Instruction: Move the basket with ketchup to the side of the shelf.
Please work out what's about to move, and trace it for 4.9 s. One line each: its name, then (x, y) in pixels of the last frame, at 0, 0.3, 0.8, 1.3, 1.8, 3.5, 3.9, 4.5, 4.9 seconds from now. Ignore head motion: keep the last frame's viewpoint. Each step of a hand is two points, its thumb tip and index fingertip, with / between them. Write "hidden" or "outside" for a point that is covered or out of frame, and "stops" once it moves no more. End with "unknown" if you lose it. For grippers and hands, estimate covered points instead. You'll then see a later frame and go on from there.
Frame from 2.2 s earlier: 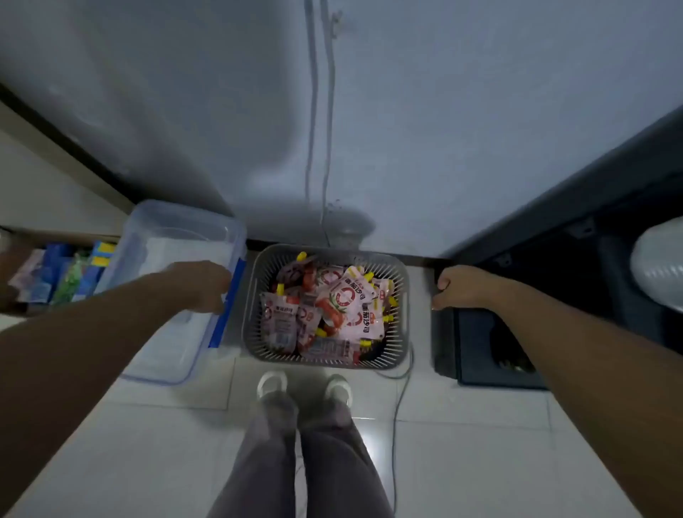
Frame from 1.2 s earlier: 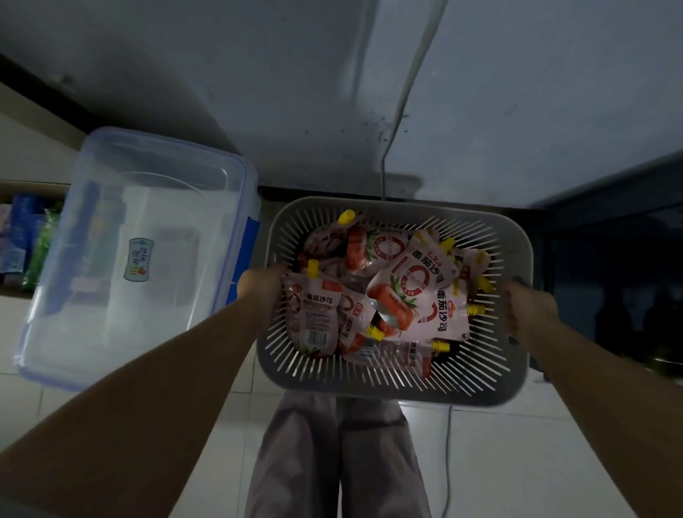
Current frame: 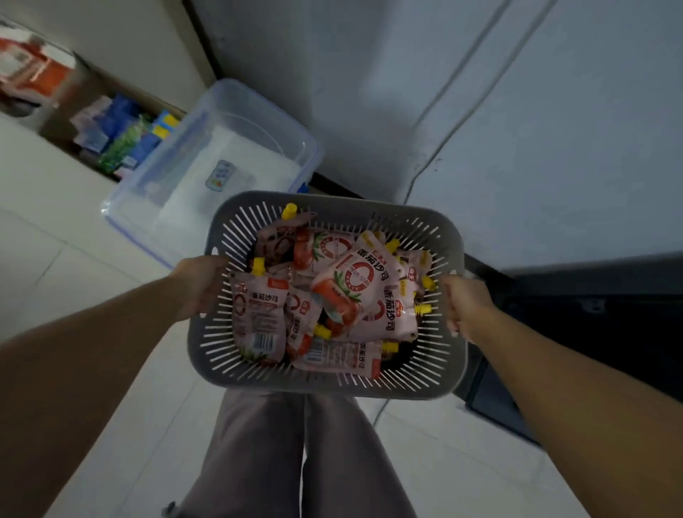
gray slotted plastic basket: (329, 295) (221, 318) outside outside outside hidden hidden hidden hidden
left hand: (224, 260)/(211, 270) (80, 324)/(48, 352) outside outside outside unknown
right hand: (442, 282)/(442, 290) (361, 242)/(363, 253) outside outside outside unknown

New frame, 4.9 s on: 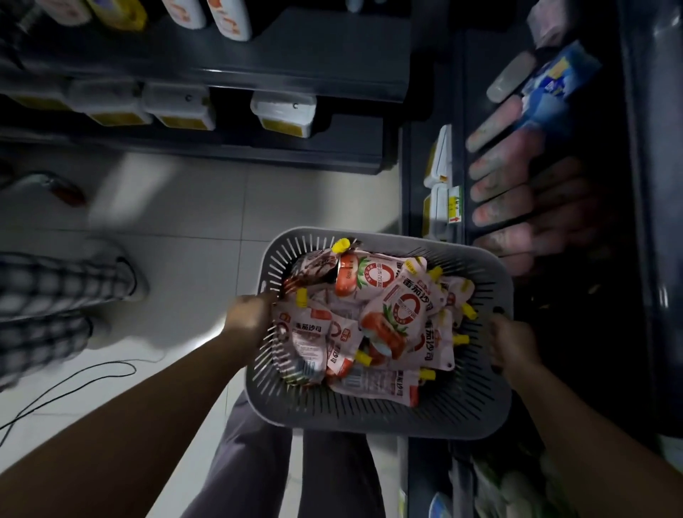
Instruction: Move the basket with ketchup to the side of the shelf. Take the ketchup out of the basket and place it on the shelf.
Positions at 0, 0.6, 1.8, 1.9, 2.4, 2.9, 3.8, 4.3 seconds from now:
pink ketchup pouch: (301, 342) (301, 342) (305, 311) (304, 321) (329, 294) (347, 317) (346, 223) (433, 76)
pink ketchup pouch: (401, 312) (401, 312) (408, 301) (411, 302) (400, 320) (398, 319) (442, 258) (606, 154)
left hand: (275, 294)/(278, 311) (296, 347)/(300, 336) (315, 357)/(297, 321) (322, 364)/(318, 329) (354, 311)/(357, 303) (368, 301)/(384, 324) (422, 349)/(430, 312) unknown
right hand: (485, 319)/(494, 332) (485, 360)/(504, 325) (416, 346)/(411, 334) (417, 345)/(412, 332) (406, 372)/(399, 352) (404, 384)/(399, 349) (504, 353)/(475, 330) unknown

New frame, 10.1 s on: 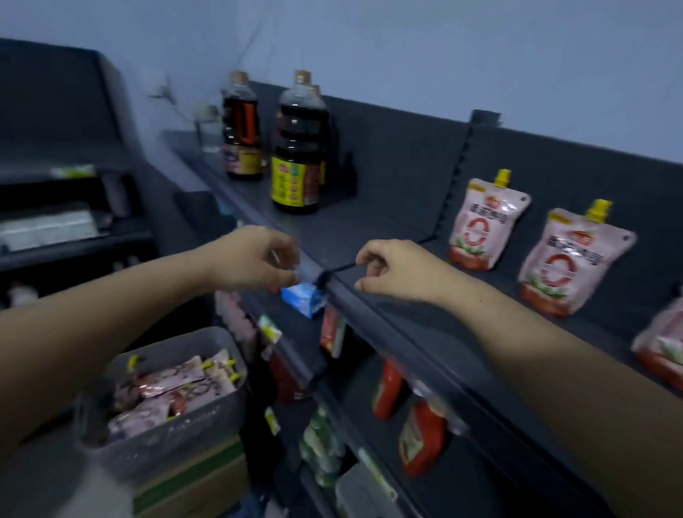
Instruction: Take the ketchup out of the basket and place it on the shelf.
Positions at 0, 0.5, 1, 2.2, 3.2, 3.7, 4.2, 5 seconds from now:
pink ketchup pouch: (171, 379) (171, 379) (171, 379) (174, 380) (164, 371) (125, 288) (55, 173) (376, 234)
pink ketchup pouch: hidden (198, 393) (198, 393) (199, 392) (193, 379) (170, 294) (147, 192) (495, 290)
left hand: (298, 278)/(296, 266) (71, 324)/(67, 316) (117, 330)/(116, 332) (170, 377)/(161, 371) (165, 370)/(163, 372) (131, 292)/(130, 289) (68, 179)/(74, 175) (376, 238)/(387, 224)
right hand: (353, 283)/(355, 264) (143, 307)/(147, 297) (170, 314)/(174, 312) (186, 390)/(202, 404) (185, 388)/(188, 385) (155, 297)/(160, 300) (130, 203)/(131, 190) (464, 298)/(471, 272)

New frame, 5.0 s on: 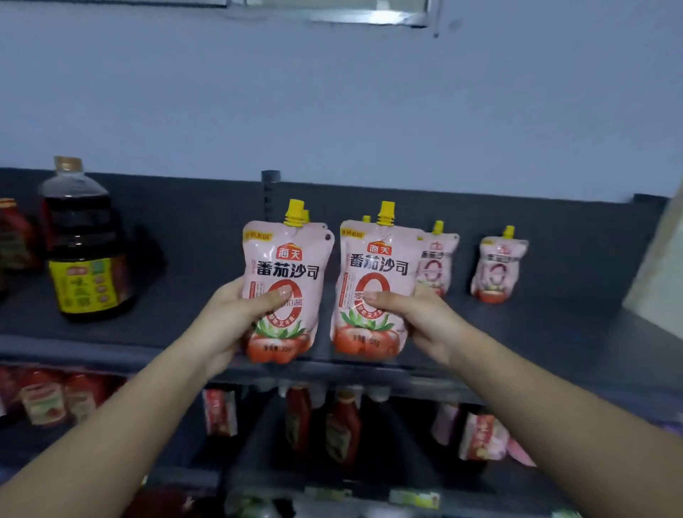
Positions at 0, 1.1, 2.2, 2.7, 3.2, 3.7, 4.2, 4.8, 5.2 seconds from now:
pink ketchup pouch: (284, 290) (467, 289) (443, 279) (439, 280) (439, 280) (432, 282) (430, 280) (430, 280) hidden
pink ketchup pouch: (375, 289) (559, 294) (524, 283) (521, 283) (517, 282) (518, 282) (524, 279) hidden hidden
left hand: (289, 292)/(292, 279) (485, 286)/(481, 275) (470, 293)/(451, 284) (461, 296)/(444, 287) (462, 296)/(444, 287) (444, 300)/(434, 285) (422, 325)/(410, 313) (198, 444)/(178, 417) outside
right hand: (365, 303)/(359, 286) (548, 305)/(542, 293) (519, 305)/(514, 290) (521, 305)/(516, 288) (518, 304)/(512, 292) (518, 302)/(518, 292) (518, 321)/(519, 318) (297, 394)/(273, 369) outside

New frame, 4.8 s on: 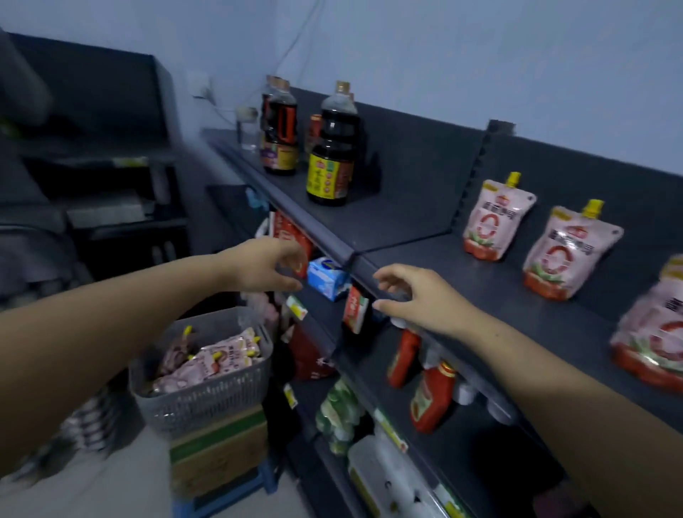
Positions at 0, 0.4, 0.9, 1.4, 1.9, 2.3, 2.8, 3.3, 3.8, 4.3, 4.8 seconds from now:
pink ketchup pouch: hidden (175, 382) (175, 382) (175, 382) (180, 384) (181, 388) (187, 355) (196, 365) (189, 367) (189, 374) (190, 361)
pink ketchup pouch: hidden hidden (218, 377) (218, 377) (218, 377) (216, 377) (222, 338) (219, 346) (220, 351) (237, 350) (233, 353)
left hand: (301, 283)/(302, 263) (132, 286)/(136, 272) (107, 320)/(114, 310) (132, 377)/(142, 364) (151, 415)/(167, 395) (163, 405)/(171, 389) (185, 350)/(190, 353) (182, 351)/(201, 360) (214, 351)/(194, 373) (208, 372)/(172, 372) (182, 358)/(196, 359)
right hand: (374, 301)/(372, 275) (216, 274)/(216, 256) (200, 287)/(200, 279) (225, 331)/(231, 334) (236, 370)/(240, 370) (229, 377)/(232, 378) (239, 335)/(237, 333) (214, 349)/(229, 347) (215, 360)/(221, 355) (233, 355)/(240, 356) (226, 356)/(236, 359)

